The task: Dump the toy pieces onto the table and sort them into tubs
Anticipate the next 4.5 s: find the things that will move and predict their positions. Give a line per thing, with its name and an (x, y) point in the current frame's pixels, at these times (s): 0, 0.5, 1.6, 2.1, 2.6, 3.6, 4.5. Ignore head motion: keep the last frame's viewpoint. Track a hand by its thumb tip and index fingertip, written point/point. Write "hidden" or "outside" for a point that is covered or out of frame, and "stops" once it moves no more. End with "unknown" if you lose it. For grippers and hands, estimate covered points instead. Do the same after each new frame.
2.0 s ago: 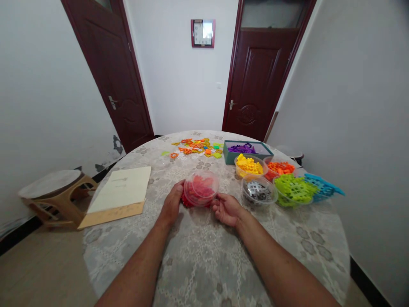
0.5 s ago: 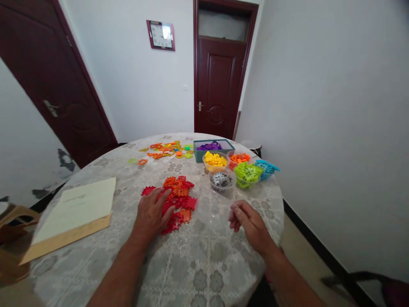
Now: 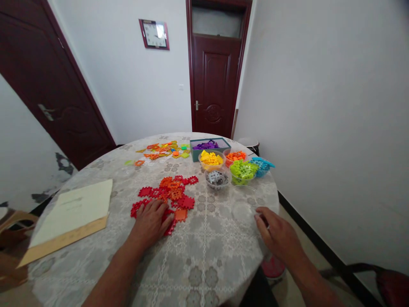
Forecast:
clear round plastic tub: (218, 179) (218, 179) (213, 180) (197, 179) (159, 196) (190, 175) (190, 175)
bunch of red toy gear pieces: (168, 200) (167, 199) (165, 206) (164, 206) (161, 220) stops
bunch of gray toy gear pieces: (217, 178) (217, 178) (212, 179) (197, 180) (156, 196) (163, 198) (162, 199)
left hand: (171, 215)/(170, 208) (180, 204)/(181, 192) (156, 205)/(153, 198) (145, 205)/(145, 200) (138, 203)/(142, 200) (173, 205)/(172, 194) (167, 198)/(154, 190)
right hand: (258, 218)/(255, 213) (267, 216)/(263, 210) (219, 188)/(220, 189) (204, 187)/(206, 189) (171, 191)/(170, 192) (200, 188)/(197, 189) (201, 188)/(197, 188)

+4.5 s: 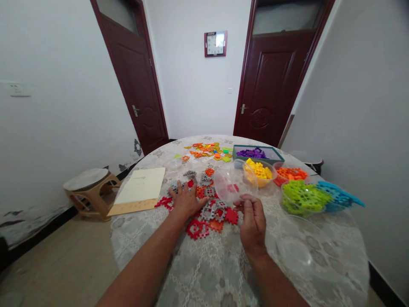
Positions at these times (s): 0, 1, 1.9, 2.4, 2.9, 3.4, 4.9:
clear round plastic tub: (235, 182) (214, 189) (257, 195) (262, 196) stops
clear round plastic tub: (304, 200) (304, 200) (304, 200) (296, 198) (301, 198) (299, 198) (239, 189)
bunch of gray toy gear pieces: (201, 196) (185, 189) (193, 191) (189, 190) stops
bunch of lime green toy gear pieces: (305, 197) (305, 197) (305, 197) (295, 194) (301, 194) (301, 194) (240, 181)
left hand: (207, 198)/(196, 186) (213, 209)/(211, 195) (203, 198)/(204, 197) (202, 197)/(203, 194) (209, 202)/(212, 194) (250, 204)/(255, 191) (175, 187)/(178, 184)
right hand: (248, 201)/(243, 199) (233, 206)/(229, 203) (266, 201)/(269, 204) (307, 193)/(303, 192) (320, 210)/(316, 203) (317, 213)/(315, 209) (250, 206)/(250, 208)

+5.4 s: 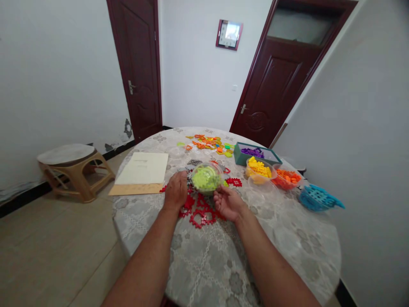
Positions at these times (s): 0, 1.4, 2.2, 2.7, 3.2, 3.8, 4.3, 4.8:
clear round plastic tub: (206, 178) (326, 208) (296, 197) (292, 201) stops
clear plastic tub: (317, 200) (317, 200) (317, 200) (315, 196) (314, 197) (318, 199) (325, 184) (213, 185)
bunch of lime green toy gear pieces: (206, 179) (209, 175) (207, 178) (209, 176) (211, 175) (213, 180) (213, 181) (196, 175)
bunch of blue toy gear pieces: (319, 198) (319, 198) (319, 198) (321, 193) (319, 194) (321, 196) (330, 182) (214, 184)
left hand: (184, 175)/(189, 175) (218, 184)/(216, 177) (217, 196)/(218, 187) (216, 198)/(215, 183) (225, 200)/(225, 186) (216, 196)/(211, 183) (205, 186)/(202, 178) (173, 171)/(181, 166)
right hand: (219, 187)/(218, 189) (353, 223)/(342, 226) (305, 208)/(301, 206) (329, 209)/(328, 201) (324, 206)/(324, 204) (326, 208)/(328, 209) (338, 202)/(344, 202) (227, 190)/(229, 192)

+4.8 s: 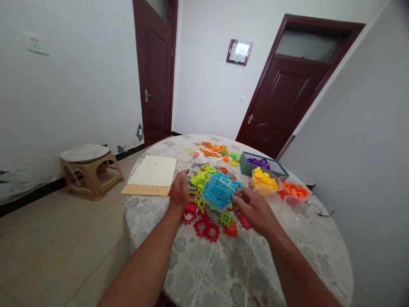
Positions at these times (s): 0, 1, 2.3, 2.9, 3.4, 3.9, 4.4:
clear plastic tub: (219, 192) (254, 176) (268, 198) (269, 189) (365, 218) (328, 218) (328, 217)
bunch of lime green toy gear pieces: (203, 181) (203, 181) (219, 196) (235, 192) stops
bunch of blue toy gear pieces: (220, 190) (213, 190) (207, 188) (206, 181) stops
left hand: (182, 175)/(189, 171) (209, 190)/(209, 183) (222, 184)/(218, 174) (221, 187)/(217, 181) (215, 194)/(216, 185) stops
right hand: (233, 197)/(234, 199) (260, 190)/(256, 193) (280, 219)/(274, 214) (288, 220)/(283, 213) (380, 228)/(379, 227) (335, 228)/(335, 226) (335, 229)/(338, 225)

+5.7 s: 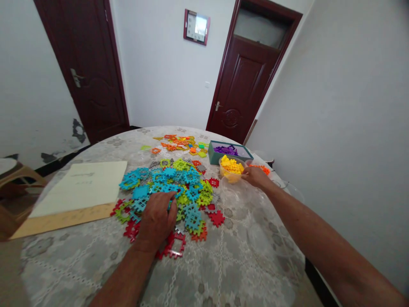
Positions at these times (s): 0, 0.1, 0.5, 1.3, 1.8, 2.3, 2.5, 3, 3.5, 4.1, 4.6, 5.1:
clear round plastic tub: (231, 170) (231, 169) (226, 157) (165, 183) (186, 165) (238, 149) (238, 160) (231, 169) stops
bunch of yellow toy pieces: (231, 166) (231, 165) (226, 153) (163, 185) (170, 192) (175, 187) stops
left hand: (175, 202)/(178, 196) (175, 202)/(178, 197) (172, 201)/(175, 193) (130, 194)/(131, 180) (154, 196)/(153, 183) (179, 203)/(179, 193) (172, 199)/(170, 190) stops
right hand: (242, 176)/(242, 176) (242, 174)/(242, 174) (240, 165)/(240, 164) (185, 192)/(181, 197) (201, 184)/(198, 186) (246, 160)/(245, 160) (243, 167)/(242, 168) (237, 175)/(239, 177) (257, 168)/(254, 168) (270, 178)/(267, 176) (265, 178)/(266, 176) (275, 170)/(277, 168)

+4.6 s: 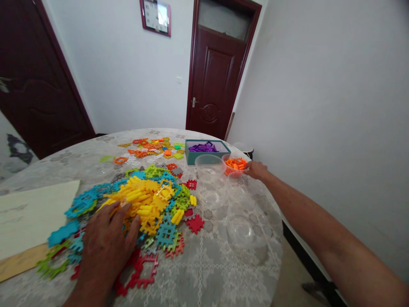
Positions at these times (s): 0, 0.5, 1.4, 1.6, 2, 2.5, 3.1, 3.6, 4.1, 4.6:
clear round plastic tub: (235, 165) (219, 172) hidden (126, 267) (114, 279) (110, 280) (65, 244) (74, 214) hidden (235, 171)
bunch of yellow toy pieces: (142, 199) (141, 202) (149, 196) (148, 196) (139, 202) (132, 199) (90, 214) stops
bunch of orange toy pieces: (236, 164) (202, 180) (174, 222) (160, 234) (149, 247) (146, 250) (75, 242) (101, 222) (135, 197) (148, 190)
left hand: (137, 218)/(134, 204) (135, 220)/(133, 205) (167, 195)/(167, 182) (156, 198)/(156, 187) (133, 211)/(134, 200) (159, 196)/(156, 186) (70, 223)/(92, 210) (103, 226)/(107, 209) (145, 206)/(144, 192) (147, 203)/(146, 188)
right hand: (242, 172)/(244, 169) (250, 162)/(252, 160) (227, 204)/(225, 196) (220, 214)/(218, 205) (214, 226)/(211, 216) (211, 234)/(209, 221) (154, 209)/(153, 214) (168, 194)/(161, 201) (246, 148)/(242, 149) (245, 164)/(247, 164)

